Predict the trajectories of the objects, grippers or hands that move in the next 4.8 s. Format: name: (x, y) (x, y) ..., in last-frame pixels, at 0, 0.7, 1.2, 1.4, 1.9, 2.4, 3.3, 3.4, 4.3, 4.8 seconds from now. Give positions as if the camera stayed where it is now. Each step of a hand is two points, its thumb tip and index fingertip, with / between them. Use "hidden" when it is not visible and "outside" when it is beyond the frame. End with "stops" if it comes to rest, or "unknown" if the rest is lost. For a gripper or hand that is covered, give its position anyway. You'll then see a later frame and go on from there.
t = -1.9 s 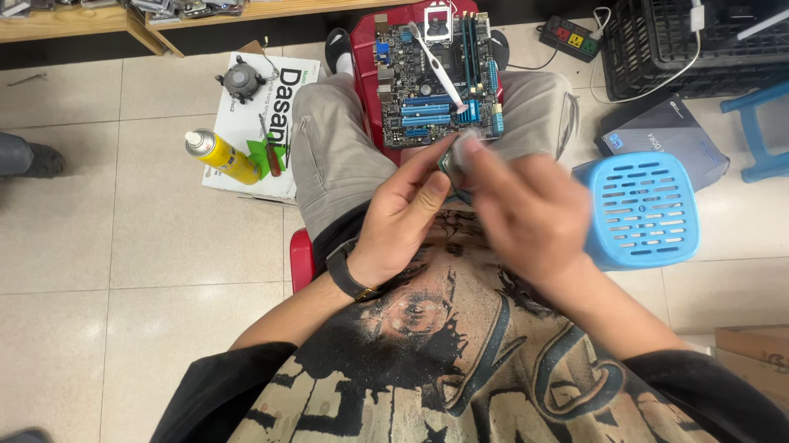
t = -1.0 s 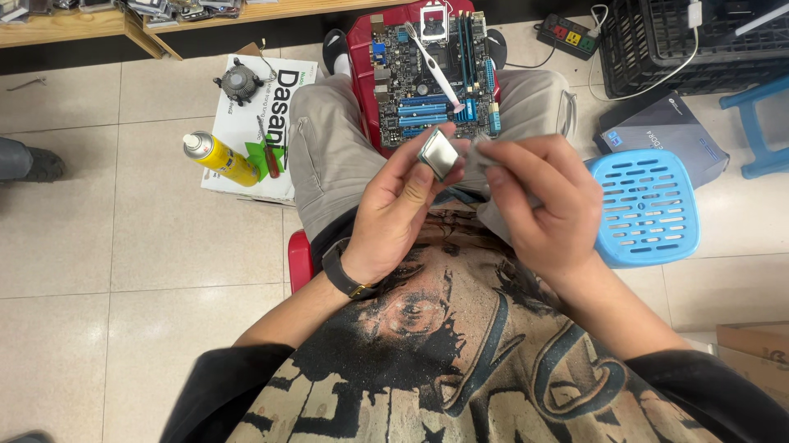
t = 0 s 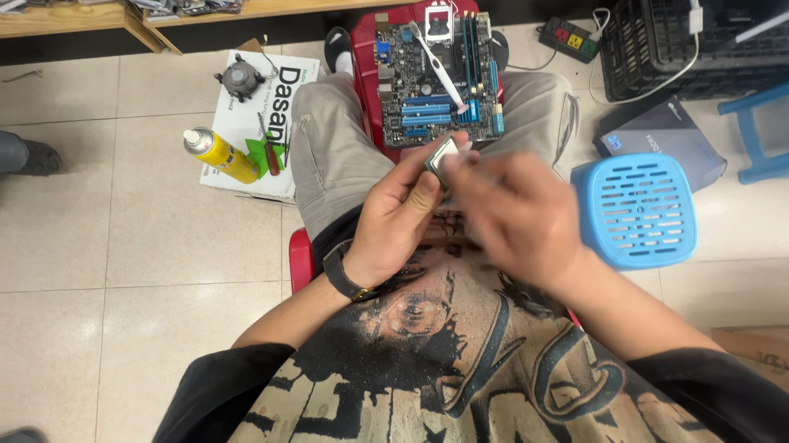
square silver-topped CPU chip: (444, 159) (443, 160) (473, 221) (476, 224) (461, 201) (464, 215) (457, 214) (457, 216) (463, 223) (453, 216)
grey cleaning cloth: (466, 166) (471, 191) (512, 212) (516, 219) (536, 196) (512, 230) (504, 239) (504, 241) (515, 237) (511, 231)
left hand: (435, 178)/(456, 137) (426, 176)/(459, 144) (462, 214)/(493, 217) (465, 215)/(489, 227) (447, 188)/(483, 201) (451, 202)/(479, 213) (462, 211)/(452, 239) (463, 212)/(452, 240) (471, 226)/(457, 241) (458, 216)/(442, 237)
right hand: (468, 189)/(451, 164) (469, 206)/(445, 186) (494, 205)/(478, 182) (492, 206)/(479, 191) (548, 146)/(524, 141) (479, 200)/(473, 193) (483, 216)/(476, 207) (482, 218)/(479, 209) (486, 220)/(488, 213) (494, 209)/(493, 202)

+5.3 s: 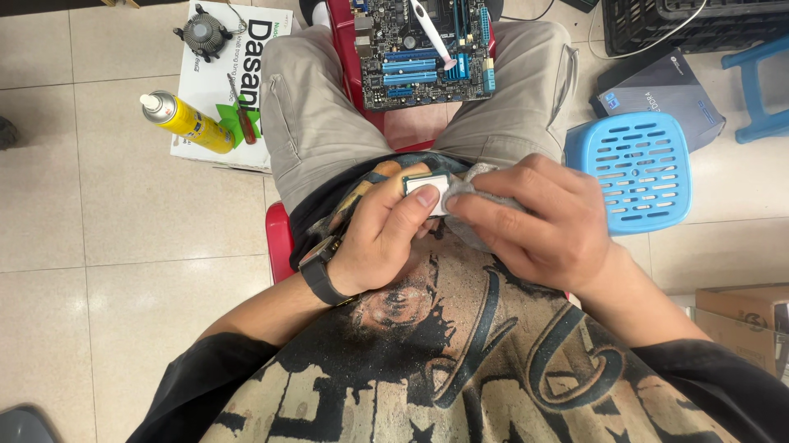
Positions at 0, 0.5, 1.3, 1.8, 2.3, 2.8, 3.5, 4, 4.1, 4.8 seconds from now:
square silver-topped CPU chip: (427, 194) (429, 206) (431, 208) (436, 203) (432, 203) (446, 219) (435, 191) (428, 183) (424, 176) (429, 180)
grey cleaning cloth: (475, 206) (479, 208) (481, 213) (488, 199) (477, 210) (508, 189) (500, 186) (463, 222) (470, 210) (474, 167)
left hand: (428, 189)/(423, 217) (433, 198)/(429, 219) (433, 202)/(424, 223) (441, 194)/(425, 221) (434, 192)/(420, 223) (451, 212)/(431, 240) (439, 184)/(428, 215) (427, 177)/(438, 167) (426, 171)/(424, 199) (432, 180)/(438, 197)
right hand: (480, 215)/(455, 202) (479, 221)/(453, 212) (483, 235)/(453, 225) (517, 212)/(465, 203) (488, 223)/(452, 216) (533, 164)/(496, 164) (511, 176)/(493, 171) (450, 228)/(431, 224) (463, 227)/(445, 208) (477, 180)/(464, 169)

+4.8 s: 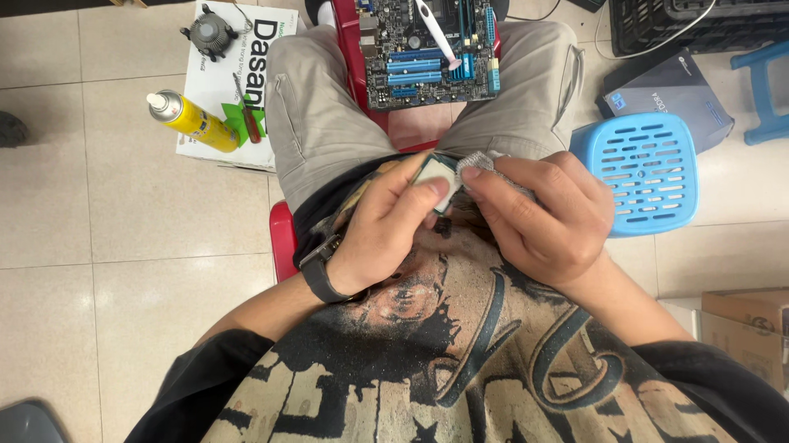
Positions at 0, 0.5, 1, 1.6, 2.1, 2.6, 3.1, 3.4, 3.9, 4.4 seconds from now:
square silver-topped CPU chip: (436, 182) (431, 179) (428, 175) (422, 176) (411, 170) (405, 164) stops
grey cleaning cloth: (481, 170) (475, 170) (467, 178) (462, 179) (453, 180) (473, 165) (451, 166) (441, 174) (448, 166) (443, 171)
left hand: (439, 182)/(445, 199) (429, 168)/(433, 199) (425, 165)/(430, 192) (419, 164)/(424, 195) (408, 156)/(411, 187) (390, 156)/(394, 126) (400, 162)/(408, 191) (399, 160)/(404, 195) (402, 162)/(411, 191) (402, 158)/(404, 192)
right hand: (484, 183)/(471, 172) (477, 190)/(465, 177) (466, 198)/(453, 185) (469, 202)/(447, 187) (454, 203)/(433, 189) (476, 179)/(471, 172) (455, 193)/(438, 179) (456, 207)/(430, 188) (466, 188)/(440, 174) (455, 194)/(435, 181)

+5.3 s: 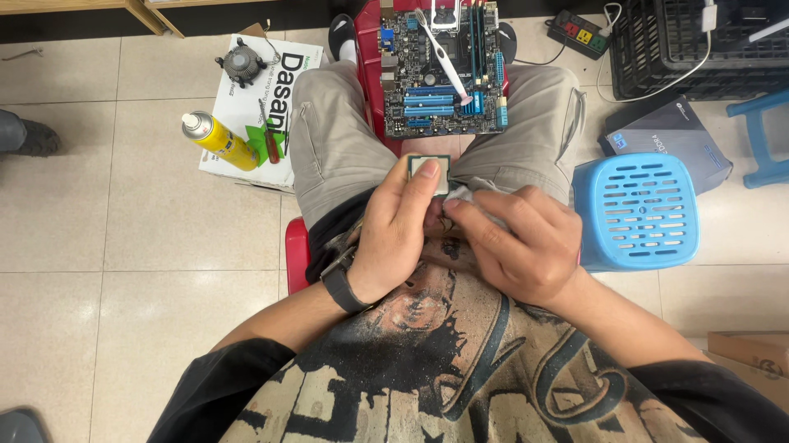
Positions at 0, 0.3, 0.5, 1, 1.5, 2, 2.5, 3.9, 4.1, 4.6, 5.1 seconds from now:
square silver-topped CPU chip: (428, 175) (427, 177) (420, 178) (428, 188) (428, 188) (430, 202) (442, 218) (462, 226) (469, 216) (473, 194) (464, 178)
grey cleaning cloth: (461, 197) (480, 195) (475, 195) (464, 183) (461, 184) (479, 209) (483, 215) (504, 212) (511, 211) (509, 223) (509, 211)
left hand: (425, 167)/(437, 196) (450, 183)/(448, 189) (436, 175)/(441, 198) (433, 174)/(442, 211) (432, 173)/(439, 212) (442, 188)/(443, 223) (454, 204)/(440, 235) (487, 246)/(472, 243) (485, 236)/(471, 227) (477, 214)/(486, 150) (460, 194)/(485, 146)
right hand: (467, 205)/(450, 204) (486, 192)/(479, 189) (478, 197)/(472, 194) (468, 193)/(462, 189) (469, 195)/(460, 191) (491, 180)/(477, 183) (512, 233)/(477, 225) (476, 211)/(473, 193) (482, 206)/(484, 190) (495, 188)/(496, 172) (524, 202)/(521, 182)

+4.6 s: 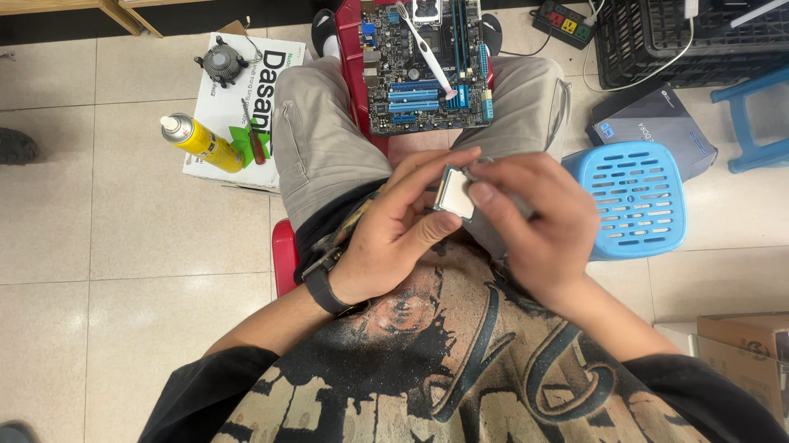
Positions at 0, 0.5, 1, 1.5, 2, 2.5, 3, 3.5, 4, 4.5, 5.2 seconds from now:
square silver-topped CPU chip: (455, 193) (445, 177) (433, 180) (437, 178) (420, 175) (424, 174) (433, 182) (419, 162) (430, 171) stops
grey cleaning cloth: (493, 221) (491, 210) (476, 189) (456, 196) (441, 178) (451, 197) (465, 201) (432, 190) (433, 198) (440, 205) (440, 213)
left hand: (459, 214)/(467, 148) (441, 194)/(467, 144) (429, 203)/(456, 151) (421, 199)/(465, 156) (405, 193)/(439, 150) (414, 190)/(452, 145) (421, 197)/(447, 152) (410, 181)/(437, 145) (416, 187)/(448, 162) (418, 186)/(446, 161) (423, 182)/(445, 150)
right hand: (478, 186)/(479, 170) (506, 200)/(503, 180) (472, 203)/(454, 177) (456, 219)/(441, 194) (449, 210)/(433, 178) (452, 201)/(441, 170) (459, 200)/(462, 158) (428, 216)/(424, 167) (434, 222)/(422, 172) (444, 207)/(430, 164) (440, 209)/(425, 167)

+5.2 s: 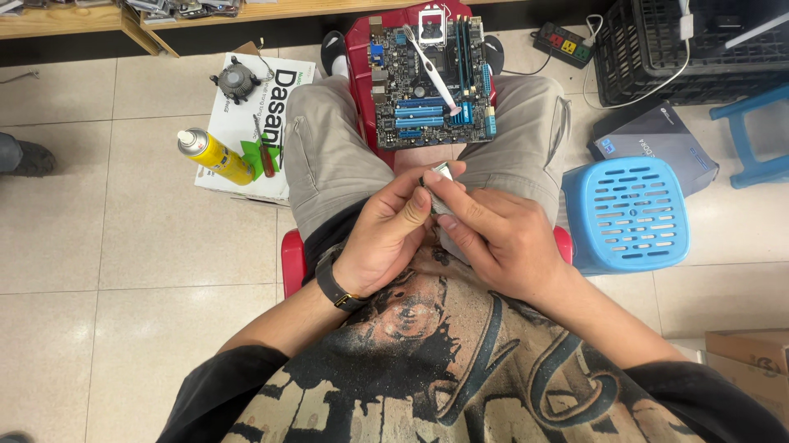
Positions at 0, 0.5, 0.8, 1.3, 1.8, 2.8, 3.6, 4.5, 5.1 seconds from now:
square silver-topped CPU chip: (438, 183) (428, 175) (430, 176) (427, 174) (421, 167) (413, 201) (406, 193) (424, 202) (415, 185)
grey cleaning cloth: (446, 219) (439, 209) (438, 210) (433, 206) (478, 230) (492, 224) (471, 207) (506, 198) (474, 205)
left hand: (430, 190)/(450, 161) (417, 187)/(441, 158) (417, 188)/(443, 162) (415, 187)/(440, 161) (407, 165)/(436, 150) (451, 193)/(447, 196) (437, 190)/(440, 198) (467, 201)/(466, 200) (463, 180)/(459, 170)
right hand: (446, 216)/(432, 176) (447, 220)/(427, 179) (438, 223)/(421, 182) (442, 222)/(420, 180) (474, 201)/(459, 163) (464, 202)/(448, 196) (452, 205)/(452, 193) (514, 170)/(507, 131) (461, 195)/(468, 143)

